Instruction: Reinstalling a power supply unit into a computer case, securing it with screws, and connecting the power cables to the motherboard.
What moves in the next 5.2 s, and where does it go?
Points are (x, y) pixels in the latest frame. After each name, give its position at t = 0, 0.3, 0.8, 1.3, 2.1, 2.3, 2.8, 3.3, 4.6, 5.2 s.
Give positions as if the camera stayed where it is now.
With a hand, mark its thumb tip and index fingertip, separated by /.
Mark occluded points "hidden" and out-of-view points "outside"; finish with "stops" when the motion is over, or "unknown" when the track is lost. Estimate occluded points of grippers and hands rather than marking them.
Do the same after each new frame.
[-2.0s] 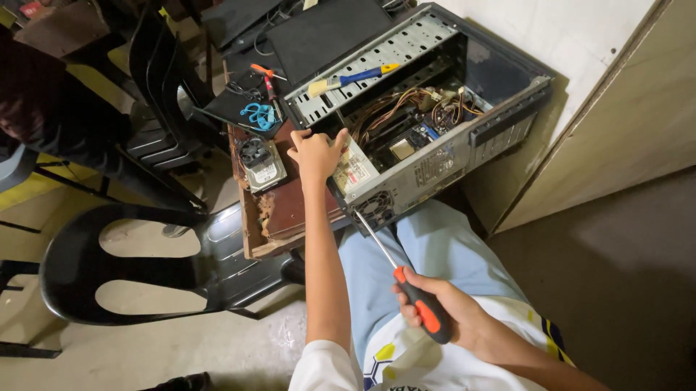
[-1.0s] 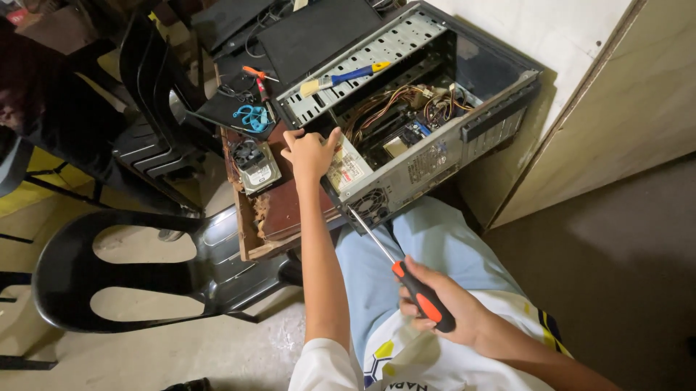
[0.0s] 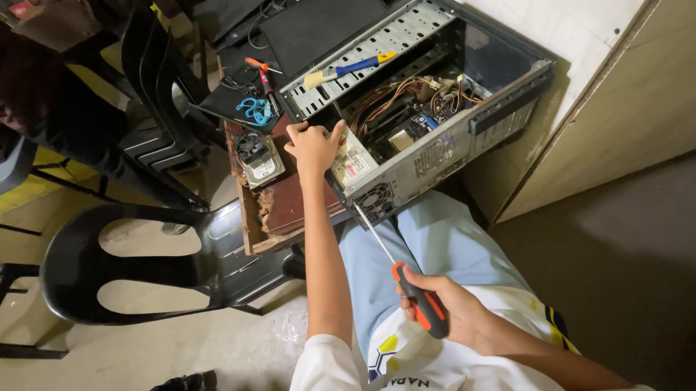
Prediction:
right hand: (407, 271)/(400, 290) (411, 277)/(395, 279) (408, 262)/(394, 289) (405, 259)/(399, 291) (407, 259)/(407, 294) (409, 258)/(409, 290) (403, 263)/(402, 299) (411, 261)/(414, 291) (411, 256)/(409, 289) (408, 256)/(414, 285)

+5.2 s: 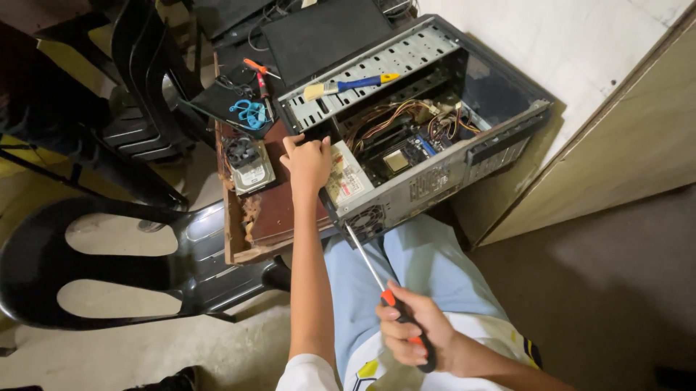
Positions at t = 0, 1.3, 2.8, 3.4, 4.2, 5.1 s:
large screwdriver with black and orange handle: (389, 299) (520, 133) (489, 146) (496, 150) (525, 90) (424, 168)
open black computer case: (411, 127) (398, 129) (389, 128) (395, 135) (388, 108) (387, 109)
left hand: (328, 139)/(322, 162) (358, 162)/(349, 148) (266, 108)/(247, 121) (285, 49)/(282, 46) (349, 163)/(344, 183) (437, 218)/(422, 222)
right hand: (395, 283)/(400, 315) (530, 129)/(525, 110) (485, 145)/(486, 141) (485, 154)/(489, 149) (485, 94)/(501, 117) (390, 178)/(399, 180)

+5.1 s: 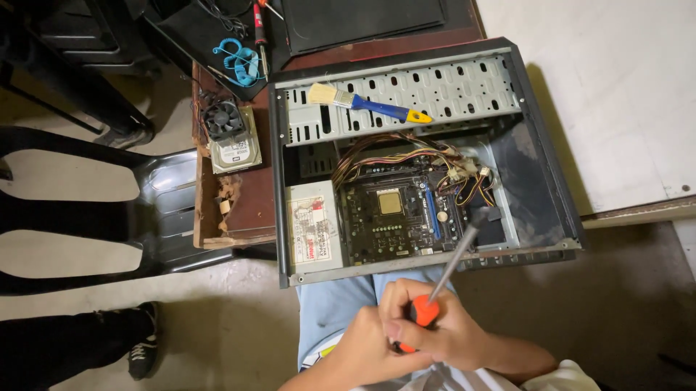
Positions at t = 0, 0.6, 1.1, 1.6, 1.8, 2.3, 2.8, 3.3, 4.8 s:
large screwdriver with black and orange handle: (432, 299) (246, 193) (275, 211) hidden hidden hidden (273, 205) (273, 205) hidden
bundle of multicolored power cables: (411, 159) (411, 159) (411, 159) (411, 159) (411, 159) (420, 154) (411, 157) (379, 152) (405, 161)
left hand: (426, 351)/(410, 336) (259, 217)/(247, 225) (271, 219)/(269, 228) (272, 220)/(264, 219) (266, 207)/(256, 224) (288, 289)/(294, 288) (268, 281)/(274, 281) (301, 263)/(308, 265) (353, 172)/(362, 172)
right hand: (389, 330)/(400, 328) (404, 299)/(382, 278) (429, 281)/(412, 278) (535, 238)/(522, 231) (530, 228)/(522, 220) (464, 166)/(487, 159) (430, 173)/(446, 181) (388, 163)/(385, 164) (467, 168)/(457, 150)

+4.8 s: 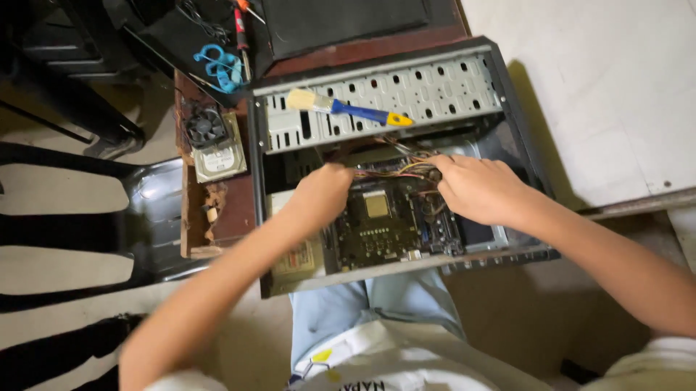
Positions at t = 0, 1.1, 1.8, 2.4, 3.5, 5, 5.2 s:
bundle of multicolored power cables: (391, 171) (387, 156) (387, 168) (390, 159) (371, 168) (386, 176) (386, 176)
left hand: (336, 185)/(346, 184) (357, 176)/(357, 152) (377, 190)/(387, 163) (366, 157)/(377, 137) (337, 252)/(340, 242) (308, 290)/(314, 277) (307, 285)/(314, 278)
right hand: (447, 179)/(438, 160) (399, 156)/(394, 153) (381, 167)/(403, 194) (406, 158)/(390, 155) (398, 189)/(397, 157) (369, 262)/(357, 255) (378, 268)/(375, 261)

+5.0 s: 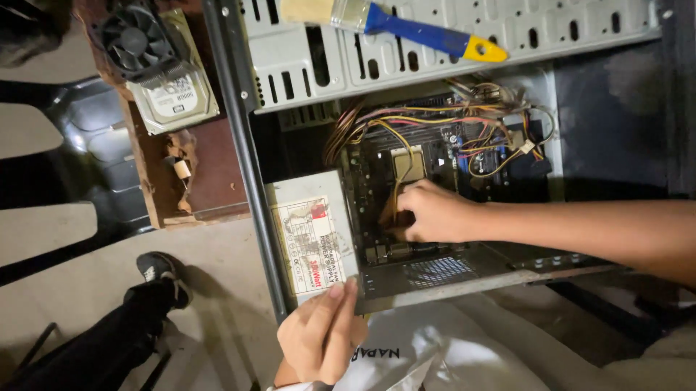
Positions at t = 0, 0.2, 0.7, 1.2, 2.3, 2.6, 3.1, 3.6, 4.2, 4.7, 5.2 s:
bundle of multicolored power cables: (440, 114) (440, 114) (440, 114) (440, 114) (440, 114) (440, 114) (442, 90) (418, 108) (414, 96) stops
yellow and black CPU power cable: (408, 155) (405, 159) (406, 166) (404, 172) (412, 165) stops
left hand: (339, 299)/(348, 287) (338, 294)/(348, 287) (338, 298)/(346, 289) (341, 302)/(348, 290) (324, 299)/(349, 295) (337, 301)/(361, 294) (339, 300)/(365, 299) (333, 294)/(360, 289) (332, 287)/(355, 285) (331, 300)/(356, 292) (396, 230)/(417, 196)
right hand: (403, 235)/(387, 223) (410, 235)/(405, 226) (414, 240)/(416, 236) (413, 235)/(419, 230) (570, 290)/(569, 269) (651, 232)/(655, 275) (537, 86)/(524, 92) (478, 151)/(498, 123) (437, 81)/(440, 69) (432, 85)/(435, 71) (418, 95)/(435, 72)

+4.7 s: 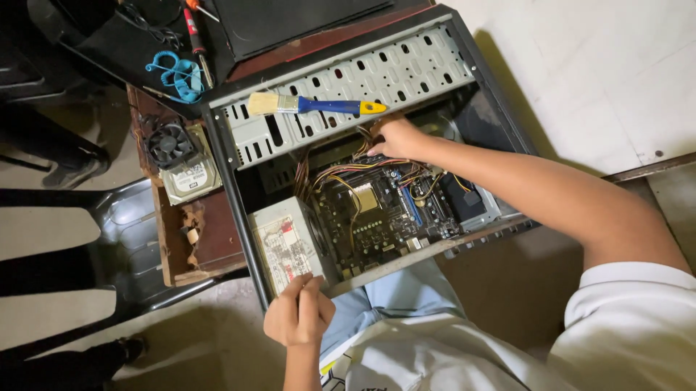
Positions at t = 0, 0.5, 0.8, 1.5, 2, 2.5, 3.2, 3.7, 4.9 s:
bundle of multicolored power cables: (368, 164) (367, 165) (369, 170) (366, 166) (371, 163) (373, 157) (382, 158) (374, 156) (365, 171)
left hand: (300, 286)/(317, 277) (318, 210)/(326, 190) (330, 244)/(326, 219) (339, 247)/(335, 230) (341, 249)/(339, 234) (348, 256)/(346, 244) (349, 251)/(347, 239) (346, 246)/(346, 237) (412, 236)/(407, 177)
right hand: (373, 153)/(374, 144) (365, 160)/(375, 146) (370, 159)/(380, 153) (360, 158)/(376, 141) (380, 157)/(386, 150) (383, 158)/(393, 143) (466, 145)/(439, 143) (454, 188)/(419, 161) (431, 218)/(411, 212)

